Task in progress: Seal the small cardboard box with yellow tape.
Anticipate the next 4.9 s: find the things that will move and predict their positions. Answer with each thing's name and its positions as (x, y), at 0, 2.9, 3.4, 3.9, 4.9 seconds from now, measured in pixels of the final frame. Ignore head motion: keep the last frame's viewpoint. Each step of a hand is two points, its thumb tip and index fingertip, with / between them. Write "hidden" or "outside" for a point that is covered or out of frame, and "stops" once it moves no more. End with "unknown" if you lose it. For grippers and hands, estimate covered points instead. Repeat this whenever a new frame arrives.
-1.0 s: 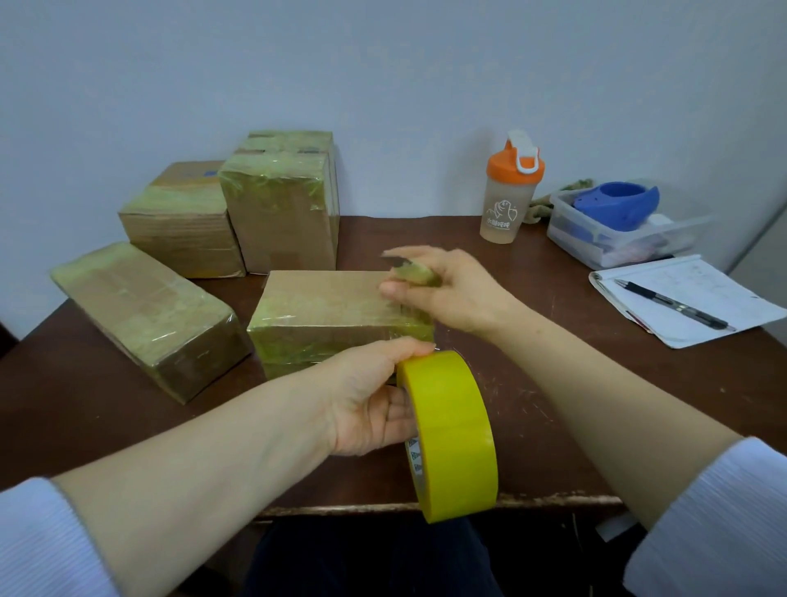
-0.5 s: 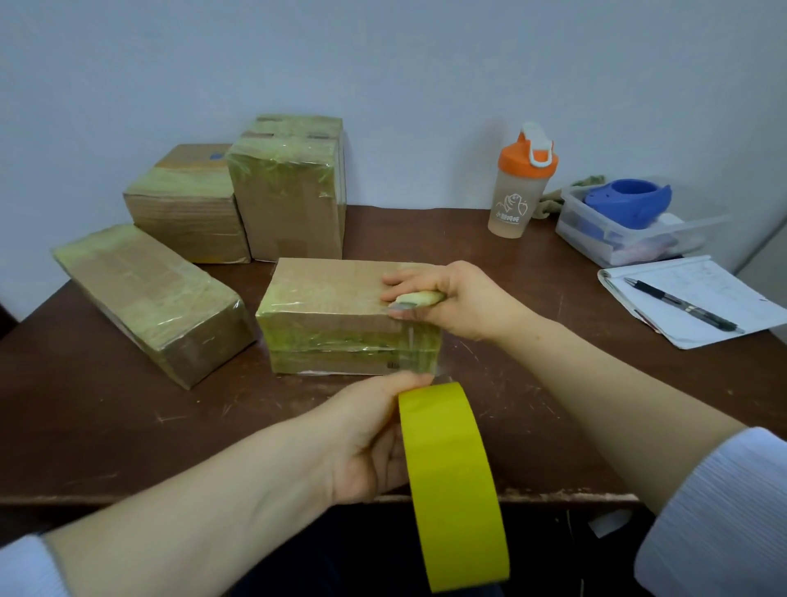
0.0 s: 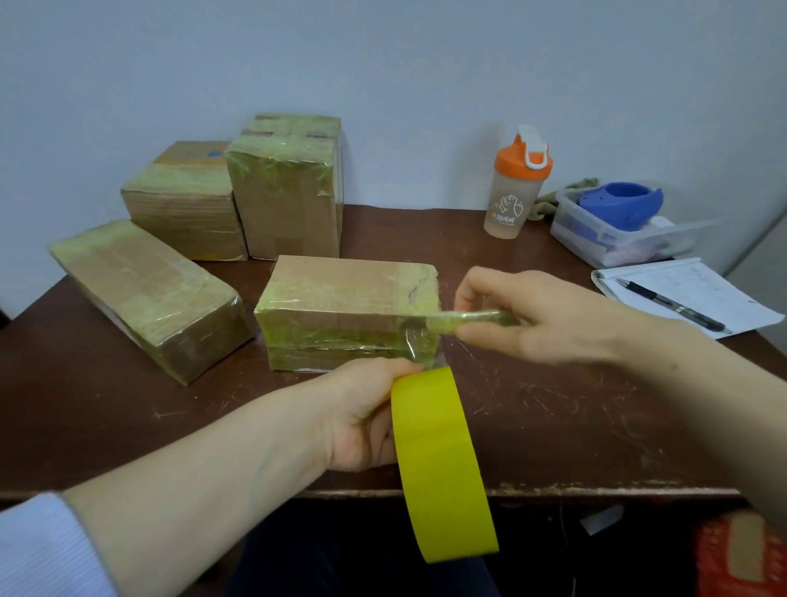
yellow tape roll: (443, 465) (411, 501) (464, 436) (469, 434) (462, 433)
tape-wrapped cutter blade: (457, 321) (524, 396) stops
left hand: (430, 372)/(439, 388) (443, 378)/(450, 384) (463, 341)/(462, 357) (458, 326)/(473, 336) (450, 333)/(441, 338)
right hand: (454, 328)/(459, 320) (425, 349)/(378, 282) (471, 333)/(473, 290) (466, 326)/(466, 314) (447, 318)/(446, 319)

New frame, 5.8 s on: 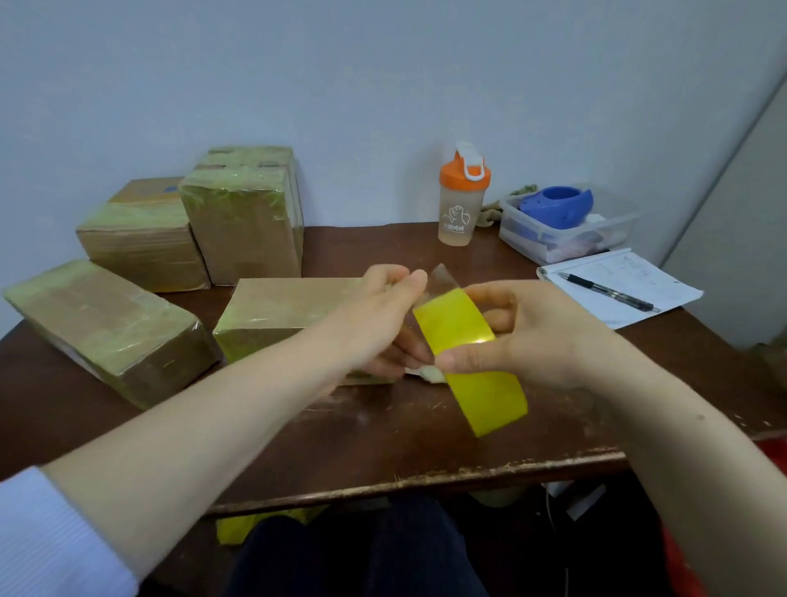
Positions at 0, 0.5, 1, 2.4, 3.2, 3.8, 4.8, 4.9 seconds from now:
yellow tape roll: (472, 359) (485, 314) (494, 317) stops
small cardboard box: (295, 320) (295, 320) (304, 308) (304, 321) (288, 314) (345, 258) (324, 236) (322, 233)
left hand: (423, 270)/(421, 275) (354, 357)/(342, 253) (360, 342)/(341, 263) (357, 342)/(340, 265) (347, 355)/(321, 255) (343, 299)/(352, 228) (338, 273)/(295, 229) (329, 271)/(296, 224)
right hand: (434, 379)/(434, 309) (466, 324)/(454, 286) (353, 279)/(365, 254) (346, 290)/(363, 272) (355, 363)/(402, 261) (340, 321)/(381, 219) (330, 248)/(335, 224) (331, 242)/(330, 224)

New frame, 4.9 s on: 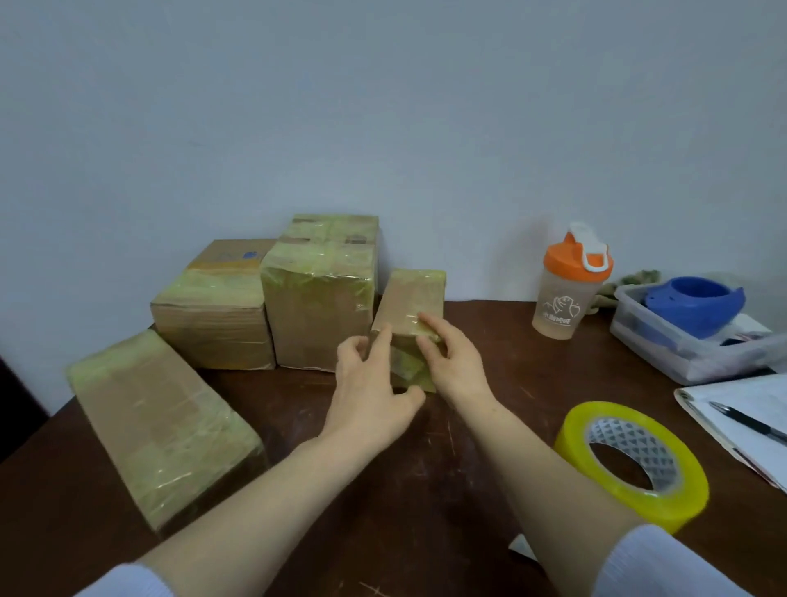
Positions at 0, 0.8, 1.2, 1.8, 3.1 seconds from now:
yellow tape roll: (632, 463) (632, 463) (632, 463) (632, 463) (492, 437)
tape-wrapped cutter blade: (524, 548) (524, 548) hidden hidden (410, 515)
long taped cardboard box: (165, 428) (147, 445) (113, 314) (202, 252) (205, 266)
left hand: (419, 384)/(384, 318) (115, 451)/(118, 435) (131, 300)/(129, 288) (170, 272)/(151, 261) (395, 526)/(406, 488)
right hand: (419, 337)/(418, 312) (123, 532)/(201, 419) (113, 391)/(187, 283) (224, 302)/(205, 257) (509, 505)/(488, 460)

